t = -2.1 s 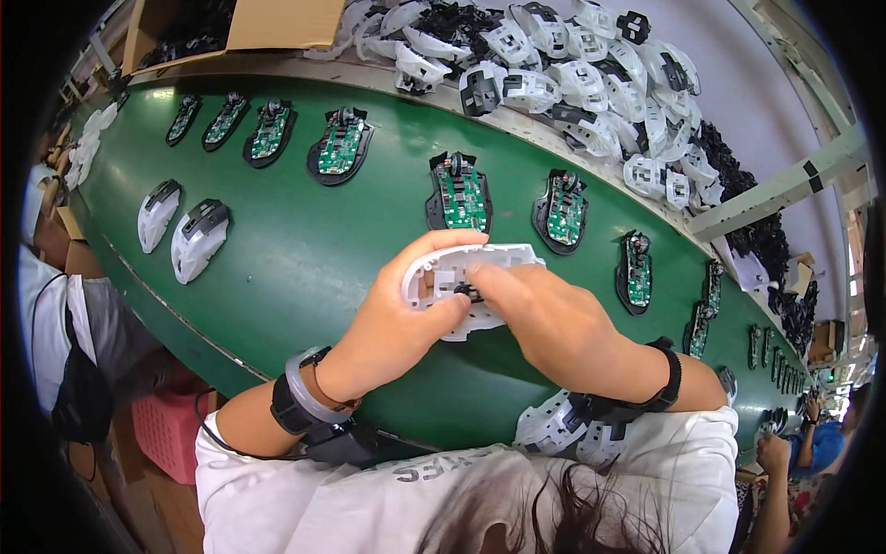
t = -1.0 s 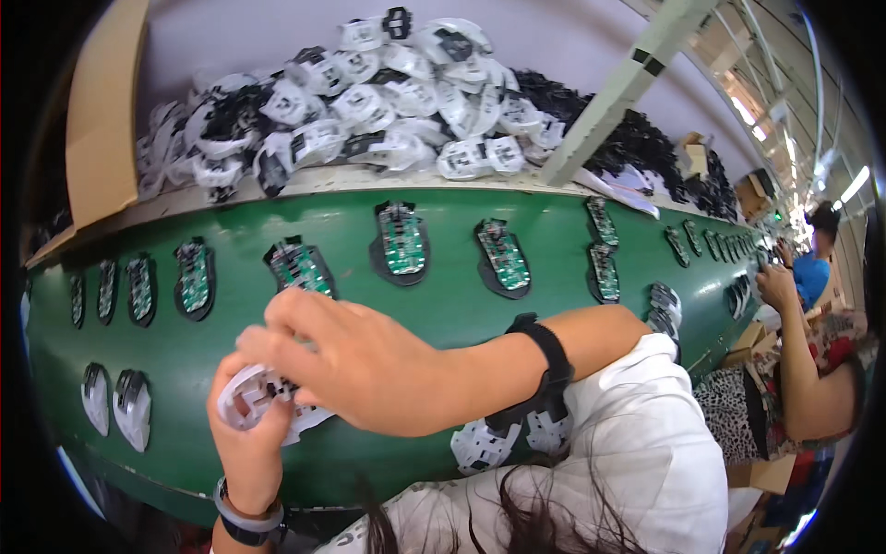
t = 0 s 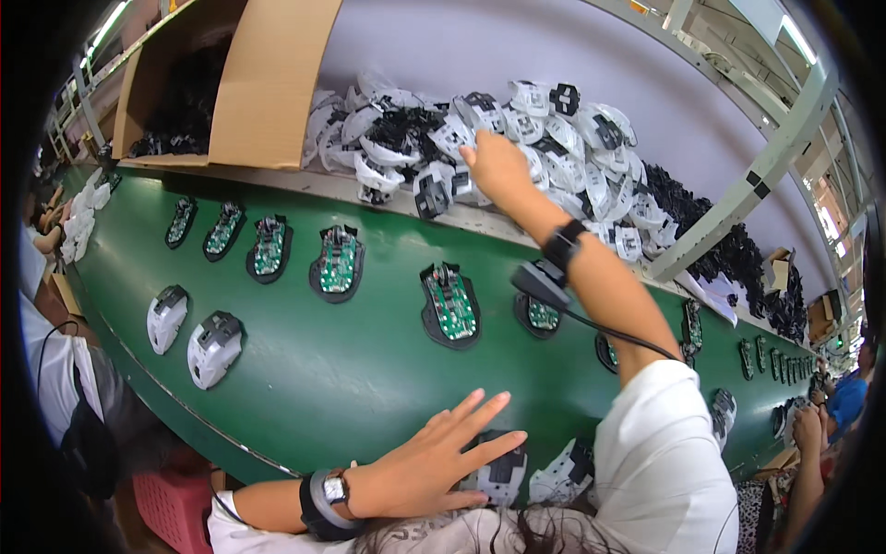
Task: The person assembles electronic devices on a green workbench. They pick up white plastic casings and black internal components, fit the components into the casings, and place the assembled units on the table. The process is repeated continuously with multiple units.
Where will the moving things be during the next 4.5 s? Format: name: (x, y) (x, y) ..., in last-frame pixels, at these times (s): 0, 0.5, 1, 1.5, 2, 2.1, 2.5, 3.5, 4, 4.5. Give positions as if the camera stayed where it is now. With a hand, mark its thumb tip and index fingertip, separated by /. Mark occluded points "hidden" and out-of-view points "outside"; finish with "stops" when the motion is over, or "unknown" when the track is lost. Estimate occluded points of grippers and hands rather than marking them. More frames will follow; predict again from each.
white mouse casing: (215, 349) (222, 345) (447, 355) (437, 357) (430, 357) (430, 356) (423, 371) (544, 470) stops
white mouse casing: (166, 319) (166, 319) (166, 319) (166, 319) (166, 319) (166, 319) (166, 319) (166, 319) (196, 335) (329, 341)
small black plastic insert: hidden hidden (450, 361) (444, 357) (432, 358) (434, 354) (423, 370) hidden hidden hidden
left hand: (483, 501)/(522, 437) (221, 382)/(214, 334) (415, 334)/(447, 315) (448, 374)/(439, 326) (437, 375)/(432, 326) (431, 371)/(429, 324) (429, 379)/(439, 343) (398, 406)/(402, 365) (195, 348)/(180, 300) (251, 320)/(327, 289)
right hand: (466, 152)/(480, 148) (464, 146)/(465, 143) (487, 366)/(476, 361) (485, 364)/(461, 340) (468, 365)/(452, 346) (467, 362)/(453, 345) (460, 389)/(444, 369) (429, 146)/(428, 142) (456, 163)/(453, 157) (471, 352)/(469, 336)

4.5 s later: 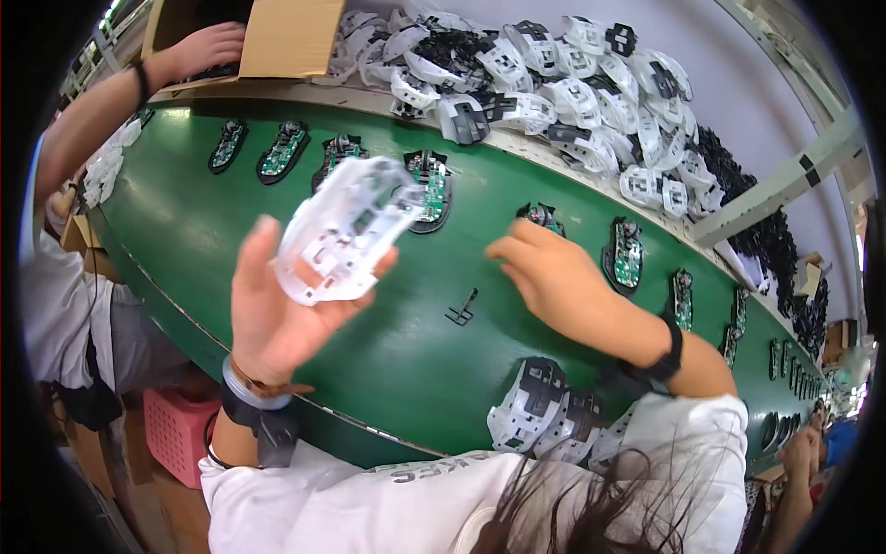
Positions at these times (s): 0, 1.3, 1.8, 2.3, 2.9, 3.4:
white mouse casing: (349, 230) (424, 276) (412, 286) (439, 311) (538, 412) (538, 412)
white mouse casing: hidden (578, 147) (578, 147) (578, 147) (577, 138) (606, 120)
small black plastic insert: (461, 309) (438, 272) (428, 281) hidden hidden hidden
left hand: (267, 216)/(355, 191) (430, 295)/(432, 225) (421, 296)/(430, 237) (447, 338)/(471, 284) (443, 320)/(494, 289) (466, 342)/(500, 305)
right hand: (502, 277)/(501, 259) (474, 281)/(477, 269) (454, 294)/(442, 273) (520, 334)/(500, 304) (602, 168)/(597, 128) (636, 132)/(643, 132)

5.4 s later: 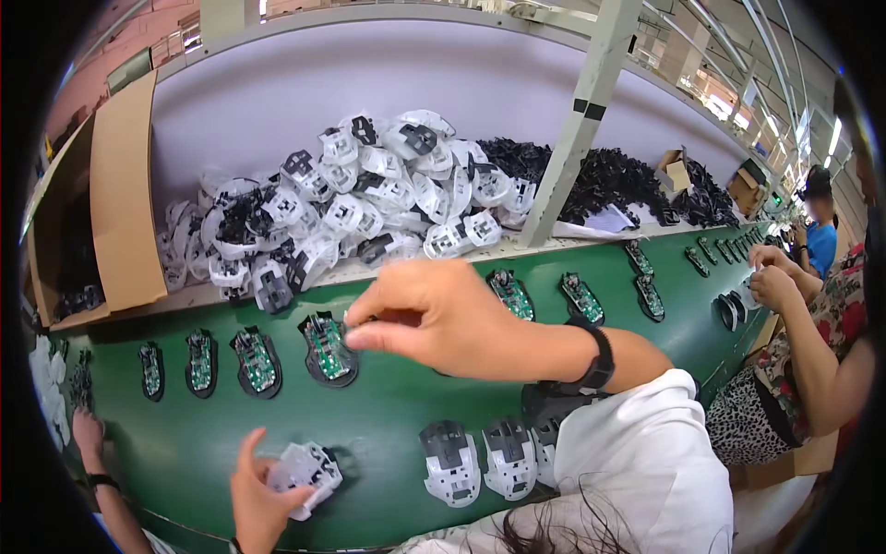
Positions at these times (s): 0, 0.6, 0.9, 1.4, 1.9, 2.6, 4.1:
white mouse casing: (305, 478) (309, 427) (303, 427) (304, 429) (295, 436) (309, 462) (422, 475)
small black plastic insert: (342, 330) (316, 396) (325, 422) (337, 417) (319, 426) hidden hidden
left hand: (315, 487)/(279, 444) (303, 443)/(312, 393) (286, 412)/(300, 382) (319, 428)/(304, 380) (323, 437)/(304, 397) (331, 462)/(319, 430) (300, 407)/(300, 365)
right hand: (337, 376)/(330, 356) (331, 398)/(330, 384) (344, 418)/(336, 404) (359, 417)/(349, 404) (345, 427)/(340, 414) (369, 464)/(345, 452) (351, 424)/(305, 354)

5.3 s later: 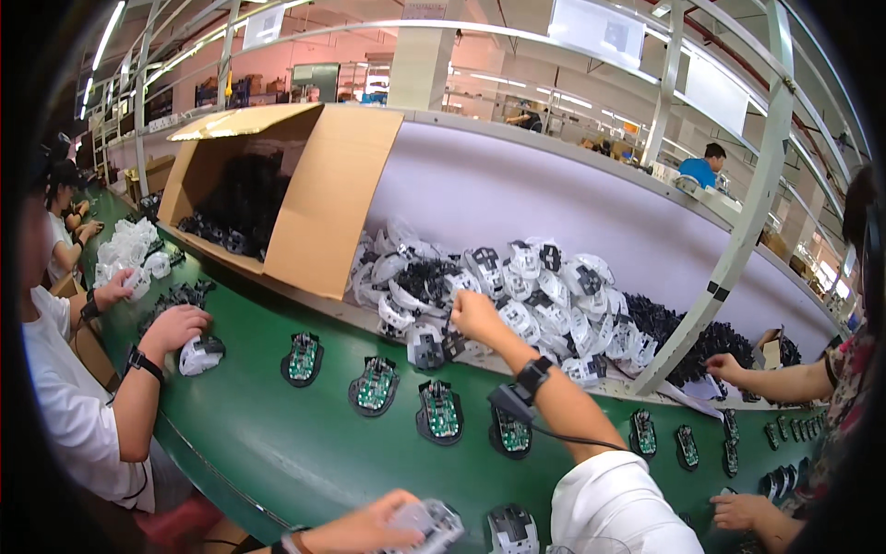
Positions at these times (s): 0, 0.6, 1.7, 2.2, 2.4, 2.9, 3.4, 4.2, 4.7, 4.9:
white mouse casing: (422, 529) (423, 462) (402, 455) (390, 463) (396, 469) (484, 543) (489, 553) (473, 536) stops
white mouse casing: (581, 370) (581, 370) (581, 370) (581, 370) (581, 370) (581, 370) (567, 365) (544, 380) (390, 454) (378, 452)
small black plastic insert: hidden (436, 422) (411, 455) (395, 464) hidden hidden hidden hidden hidden hidden
left hand: (418, 529)/(426, 512) (414, 468)/(420, 445) (403, 464)/(402, 426) (402, 472)/(397, 440) (406, 479)/(405, 452) (450, 535)/(475, 478) (467, 547)/(505, 535) (394, 465)/(394, 429) (384, 444)/(405, 435) (371, 444)/(397, 437)
right hand: (455, 310)/(456, 309) (450, 412)/(430, 405) (435, 459)/(430, 445) (413, 488)/(397, 477) (413, 500)/(397, 480) (585, 379)/(564, 364) (584, 379)/(558, 347) (561, 391)/(537, 371) (448, 293)/(443, 278) (432, 293)/(429, 286)

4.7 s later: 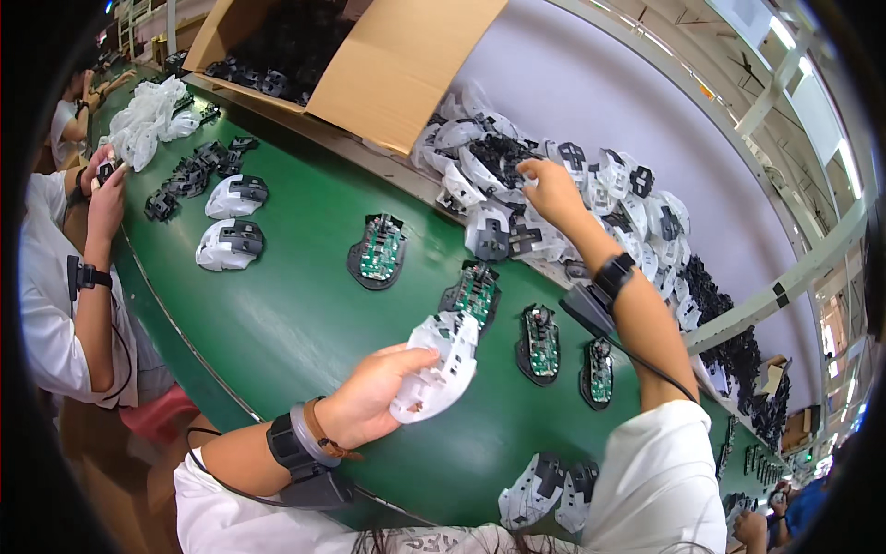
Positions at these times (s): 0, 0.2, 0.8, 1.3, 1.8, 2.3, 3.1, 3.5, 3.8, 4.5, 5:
white mouse casing: (438, 366) (428, 365) (441, 339) (431, 324) (443, 334) (439, 353) (445, 394) (513, 492) stops
white mouse casing: hidden hidden hidden hidden hidden hidden hidden hidden hidden (413, 323) (460, 378)
small black plastic insert: hidden hidden hidden (547, 281) (463, 337) (443, 348) (458, 394) hidden hidden hidden hidden
left hand: (435, 354)/(457, 344) (425, 355)/(454, 347) (436, 350)/(432, 327) (397, 306)/(417, 293) (422, 330)/(432, 295) (445, 360)/(443, 311) (435, 407)/(455, 367) (473, 454)/(504, 378) (446, 403)/(456, 377) (415, 334)/(438, 329) (455, 416)/(450, 343)
right hand: (526, 185)/(523, 166) (500, 180)/(498, 172) (501, 203)/(499, 201) (532, 291)/(515, 279) (475, 360)/(465, 324) (467, 359)/(469, 343) (473, 440)/(463, 434) (569, 232)/(583, 203) (558, 209)/(571, 211) (495, 245)/(484, 242) (459, 164)/(472, 181)

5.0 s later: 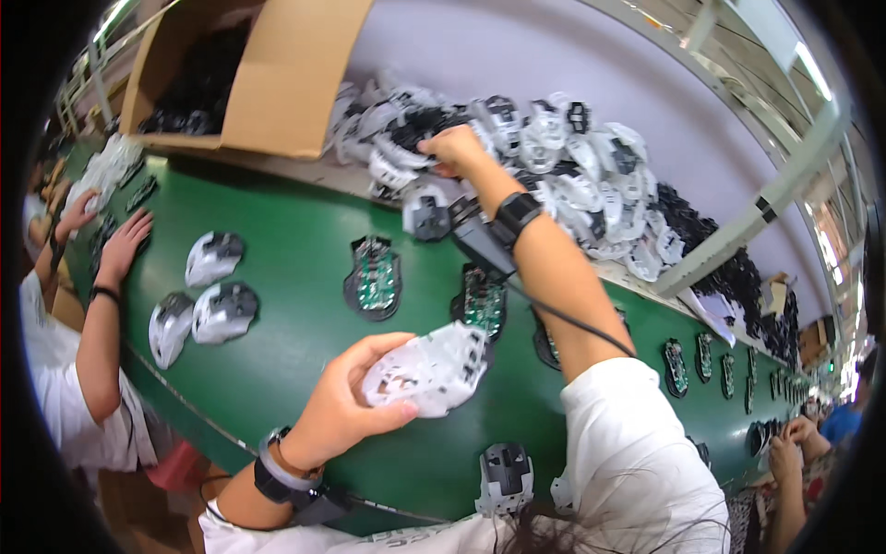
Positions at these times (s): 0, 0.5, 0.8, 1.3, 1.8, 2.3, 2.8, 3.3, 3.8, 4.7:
white mouse casing: (426, 371) (419, 354) (426, 341) (434, 349) (414, 366) (424, 393) (441, 390) (418, 398) (497, 472) (512, 482)
white mouse casing: (224, 312) (224, 312) (224, 312) (224, 312) (224, 312) (224, 312) (224, 312) (224, 312) (224, 312) (453, 366)
small black plastic insert: hidden (478, 206) (477, 224) (439, 345) (417, 362) (430, 373) (442, 384) hidden hidden hidden
small black plastic insert: hidden hidden (460, 262) (460, 262) (460, 262) (460, 262) (460, 262) (460, 262) (491, 254) (471, 390)
left hand: (423, 412)/(415, 336) (422, 400)/(399, 314) (415, 368)/(403, 306) (427, 360)/(422, 307) (427, 373)/(423, 327) (437, 402)/(441, 362) (437, 400)/(445, 349) (443, 402)/(444, 363) (464, 511)/(518, 469) (432, 343)/(464, 336)
right hand: (414, 143)/(431, 157) (486, 202)/(480, 197) (486, 221)/(491, 222) (461, 351)/(465, 333) (461, 394)/(442, 376) (447, 425)/(429, 401) (461, 394)/(458, 353) (448, 418)/(434, 403) (496, 260)/(486, 237) (502, 376)/(484, 338)

